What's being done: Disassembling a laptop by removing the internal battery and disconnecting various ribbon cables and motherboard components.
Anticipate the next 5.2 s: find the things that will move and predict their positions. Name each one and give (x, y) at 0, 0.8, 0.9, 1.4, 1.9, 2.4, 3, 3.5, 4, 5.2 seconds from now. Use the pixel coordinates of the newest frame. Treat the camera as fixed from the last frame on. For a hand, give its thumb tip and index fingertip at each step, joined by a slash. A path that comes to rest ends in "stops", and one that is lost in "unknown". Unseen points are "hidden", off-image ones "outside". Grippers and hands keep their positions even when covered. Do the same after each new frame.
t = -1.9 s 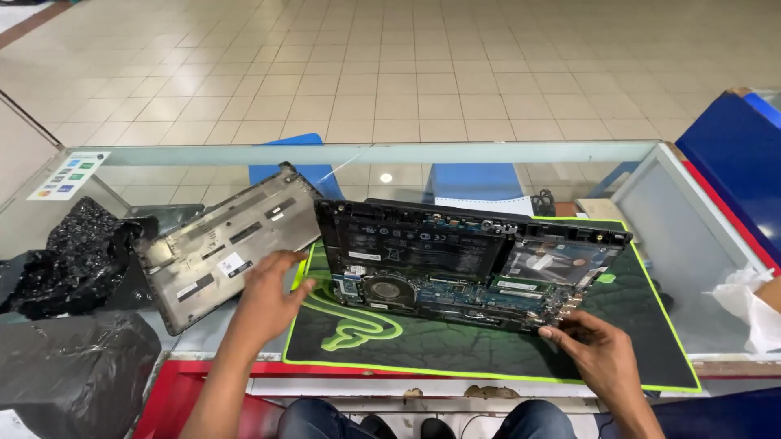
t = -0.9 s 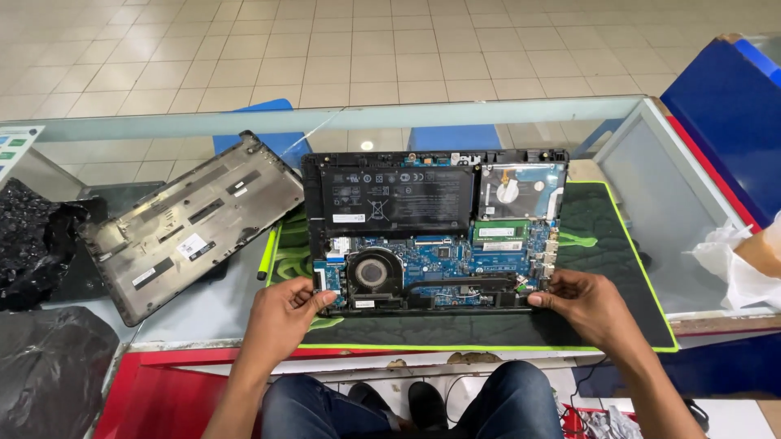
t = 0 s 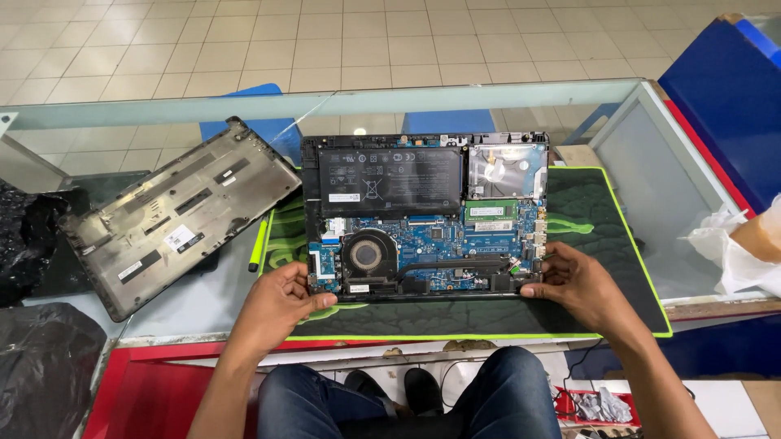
open laptop with exposed motherboard: (425, 219) (430, 280) (431, 287) (434, 326) (423, 284) (422, 280) (418, 275) (422, 273) (414, 268) (414, 268)
black laptop battery: (390, 182) (392, 239) (392, 247) (393, 284) (387, 244) (385, 237) (381, 234) (382, 227) (369, 214) (369, 214)

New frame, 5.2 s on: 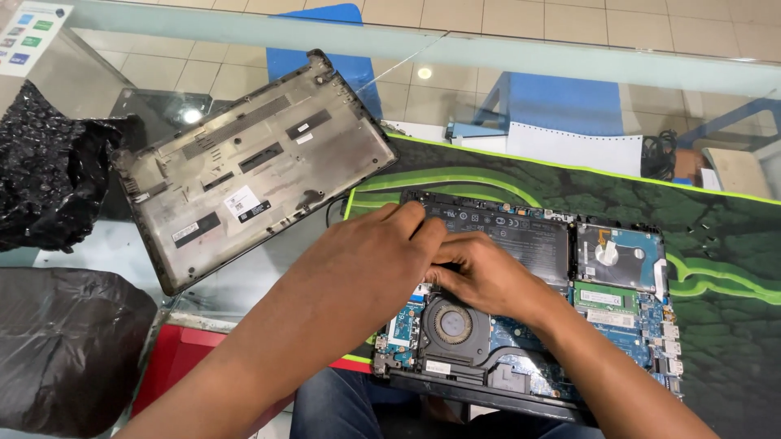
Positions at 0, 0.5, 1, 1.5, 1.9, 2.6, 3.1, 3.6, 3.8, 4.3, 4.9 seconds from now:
yellow-green screwdriver: hidden hidden hidden hidden hidden hidden hidden (636, 268) (580, 257) hidden hidden
left hand: (394, 267)/(416, 259) (370, 290)/(423, 278) (564, 288)/(574, 282) (620, 284)/(622, 275) (598, 291)/(591, 324) (615, 288)/(640, 259) (633, 299)/(614, 287) (588, 256)/(611, 256) (558, 255)/(545, 258) (456, 269)/(495, 281) (546, 271)/(541, 272)
right hand: (415, 279)/(403, 268) (410, 277)/(406, 275) (567, 301)/(552, 289) (588, 288)/(597, 308) (603, 297)/(630, 312) (607, 288)/(587, 268) (615, 299)/(589, 246) (621, 297)/(613, 287) (730, 256)/(733, 239) (734, 252)/(735, 237) (626, 269)/(631, 256)

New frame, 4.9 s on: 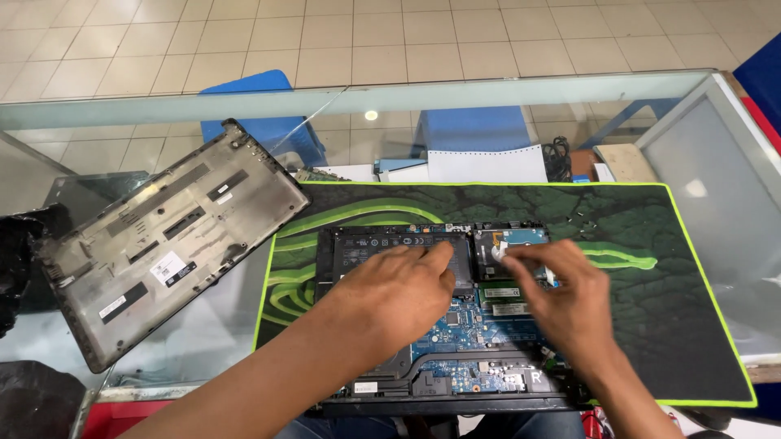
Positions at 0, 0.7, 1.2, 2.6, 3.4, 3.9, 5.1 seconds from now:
left hand: (431, 281)/(433, 283) (411, 283)/(448, 262) (426, 274)/(440, 260) (325, 204)/(310, 203) (327, 216)/(321, 202) (348, 234)/(333, 211) (335, 224)/(336, 195)
right hand: (506, 266)/(507, 254) (425, 296)/(422, 292) (411, 292)/(416, 237) (599, 248)/(600, 232) (397, 225)/(389, 210) (318, 227)/(328, 216) (321, 222)/(331, 211)

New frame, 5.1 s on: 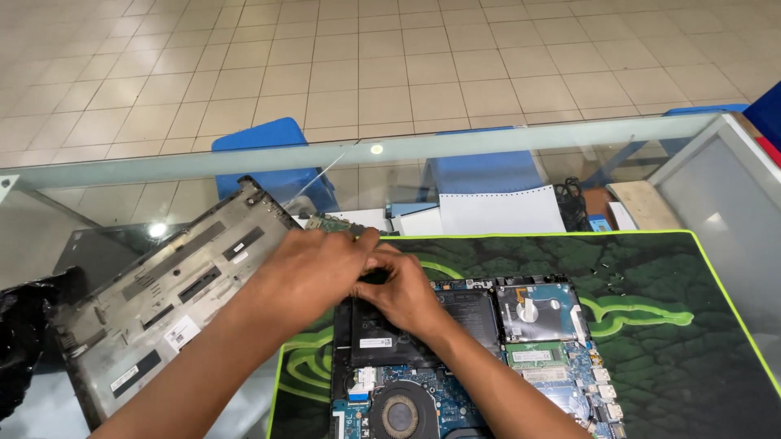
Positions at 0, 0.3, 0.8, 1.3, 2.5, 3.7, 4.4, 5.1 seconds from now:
yellow-green screwdriver: hidden hidden (364, 258) (481, 279) hidden hidden (404, 276) (380, 301)
left hand: (355, 289)/(356, 258) (368, 296)/(356, 254) (360, 250)/(355, 248) (481, 271)/(471, 258) (484, 261)/(490, 262) (485, 266)/(506, 257) (378, 297)/(392, 263) (377, 376)/(375, 285)
right hand: (341, 288)/(351, 275) (338, 288)/(346, 275) (379, 277)/(377, 273) (599, 295)/(604, 287) (478, 275)/(484, 284) (494, 276)/(481, 275) (589, 296)/(583, 282) (479, 374)/(478, 296)

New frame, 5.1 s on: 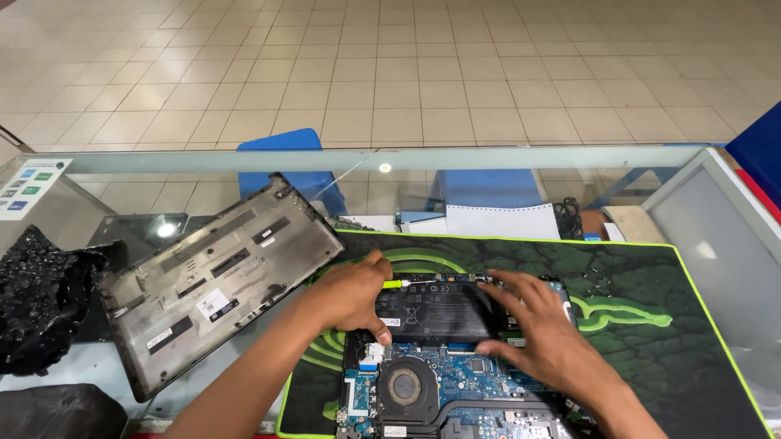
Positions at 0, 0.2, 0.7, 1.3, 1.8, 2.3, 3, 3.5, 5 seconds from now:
yellow-green screwdriver: (392, 284) (394, 282) (401, 291) (346, 305) (353, 305) (355, 302) (323, 312) (326, 316) (343, 313)
black laptop battery: (433, 312) (434, 311) (429, 313) (423, 307) (428, 307) (427, 307) (606, 229) (662, 278) (667, 291)
left hand: (387, 348)/(388, 271) (389, 350)/(389, 263) (394, 345)/(391, 291) (353, 329)/(343, 343) (372, 326)/(349, 341) (383, 322)/(365, 337) (333, 314)/(325, 308) (333, 322)/(320, 311) (324, 320)/(336, 331)
right hand: (477, 352)/(479, 284) (460, 361)/(458, 278) (459, 353)/(457, 284) (453, 360)/(455, 286) (454, 370)/(454, 287) (455, 370)/(457, 289) (618, 275)/(657, 226) (641, 304)/(722, 313) (622, 353)/(624, 351)

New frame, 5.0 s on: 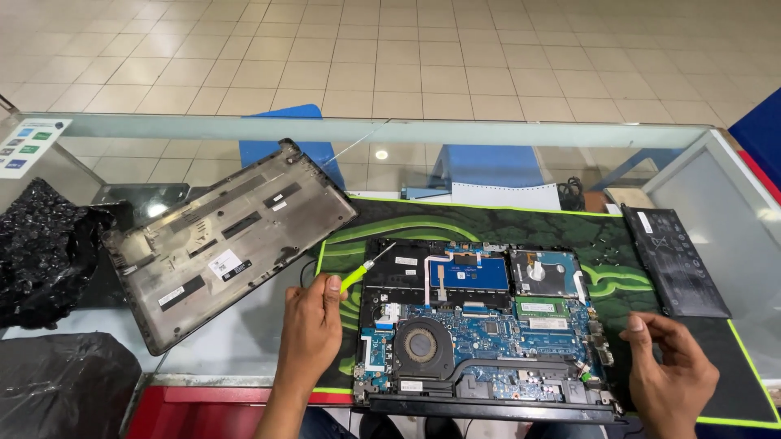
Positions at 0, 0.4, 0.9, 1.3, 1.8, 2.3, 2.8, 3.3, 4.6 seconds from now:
left hand: (336, 281)/(345, 295) (338, 283)/(343, 304) (338, 283)/(342, 305) (338, 281)/(341, 305) (337, 282)/(341, 303) (335, 282)/(340, 297) (332, 280)/(334, 297) (326, 277)/(337, 294) (362, 303)/(369, 294)
right hand: (626, 319)/(628, 317) (444, 325)/(446, 317) (427, 315)/(432, 315) (431, 303)/(435, 306) (425, 304)/(436, 314) (421, 302)/(424, 304) (379, 309)/(381, 305) (371, 309)/(379, 310) (376, 316)/(371, 307)

